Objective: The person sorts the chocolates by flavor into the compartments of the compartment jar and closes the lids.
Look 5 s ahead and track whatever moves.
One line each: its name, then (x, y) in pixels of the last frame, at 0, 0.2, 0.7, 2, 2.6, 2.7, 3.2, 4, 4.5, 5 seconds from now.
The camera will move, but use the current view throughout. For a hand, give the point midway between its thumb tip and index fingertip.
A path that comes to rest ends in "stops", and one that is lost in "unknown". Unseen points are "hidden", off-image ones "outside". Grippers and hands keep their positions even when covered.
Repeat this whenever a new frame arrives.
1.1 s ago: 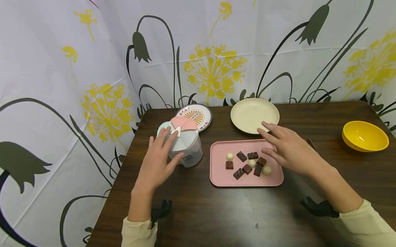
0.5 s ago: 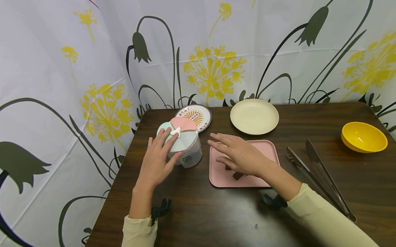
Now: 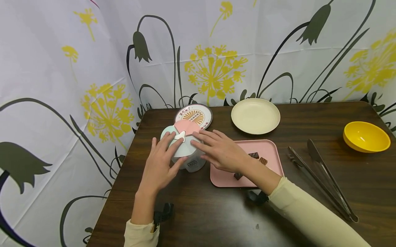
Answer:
compartment jar with pastel lids: (185, 146) (188, 150) (189, 152) (192, 154) stops
metal tongs: (322, 178) (322, 178) (322, 178) (322, 178) (322, 178) (322, 178) (322, 178) (321, 174) (323, 170) (303, 167)
left hand: (178, 148) (182, 151) (187, 150) (179, 138) (178, 142) stops
right hand: (189, 149) (191, 150) (192, 151) (192, 137) (206, 145) (215, 146) (291, 152) (310, 169) (311, 167) (292, 165)

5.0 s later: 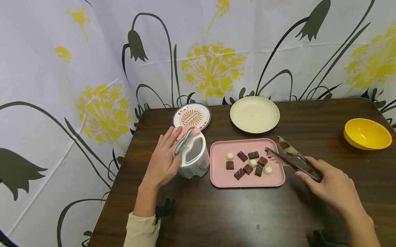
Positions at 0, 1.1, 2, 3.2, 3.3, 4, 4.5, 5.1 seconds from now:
metal tongs: (303, 167) (291, 170) (291, 167) (228, 153) (228, 153) (231, 151) (266, 155) (279, 171)
brown square chocolate: (263, 161) (263, 160) (262, 157) (197, 147) (196, 147) hidden hidden hidden
right hand: (292, 165) (277, 166) (277, 165) (217, 153) (216, 153) (219, 150) (250, 156) (264, 169)

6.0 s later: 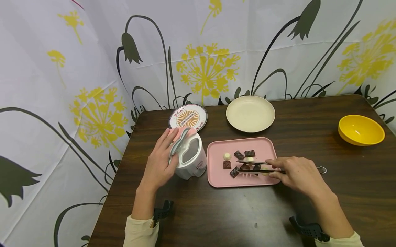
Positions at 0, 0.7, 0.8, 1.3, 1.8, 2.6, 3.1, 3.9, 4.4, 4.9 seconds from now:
metal tongs: (275, 167) (276, 162) (273, 160) (247, 154) (227, 149) (225, 149) (228, 149) (248, 160) (249, 163) (249, 163)
brown square chocolate: (244, 167) (244, 160) (240, 158) (211, 153) (193, 148) (191, 147) hidden hidden hidden hidden
right hand: (259, 167) (261, 164) (259, 162) (234, 154) (215, 149) (211, 149) (214, 148) (235, 161) stops

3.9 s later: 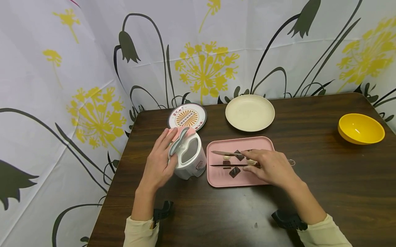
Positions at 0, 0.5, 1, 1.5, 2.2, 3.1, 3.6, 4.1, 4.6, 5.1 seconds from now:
metal tongs: (247, 160) (249, 163) (249, 163) (249, 160) (238, 150) (218, 151) (220, 150) (238, 147) (274, 149) (316, 161)
brown square chocolate: (226, 164) (226, 164) (226, 162) (226, 158) (207, 149) (191, 150) hidden hidden hidden hidden
right hand: (234, 161) (235, 163) (235, 163) (236, 160) (224, 151) (208, 151) (210, 151) (227, 148) (264, 149) (302, 157)

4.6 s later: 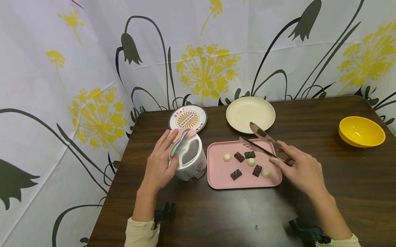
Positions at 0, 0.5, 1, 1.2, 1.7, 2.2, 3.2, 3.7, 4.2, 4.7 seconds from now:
metal tongs: (275, 150) (316, 163) (320, 168) (320, 169) (320, 170) stops
left hand: (171, 145) (171, 145) (171, 145) (171, 145) (171, 145) (171, 145) (171, 145) (172, 146) (174, 150) (180, 153)
right hand: (265, 151) (303, 159) (309, 163) (308, 163) (310, 163) (309, 162) (230, 151) (193, 147) (180, 141) (179, 142)

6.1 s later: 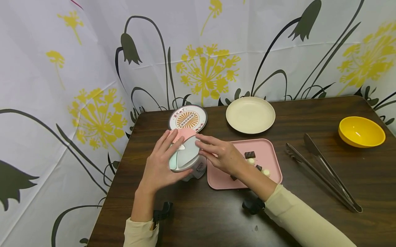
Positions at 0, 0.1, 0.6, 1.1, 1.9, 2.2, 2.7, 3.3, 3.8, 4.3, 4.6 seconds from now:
left hand: (180, 154) (180, 154) (180, 154) (180, 154) (180, 154) (180, 154) (181, 153) (169, 161) (174, 163) (183, 162) (184, 161)
right hand: (190, 149) (191, 149) (191, 150) (190, 150) (187, 152) (187, 154) (181, 165) (190, 155) (187, 159) (191, 159) (192, 157)

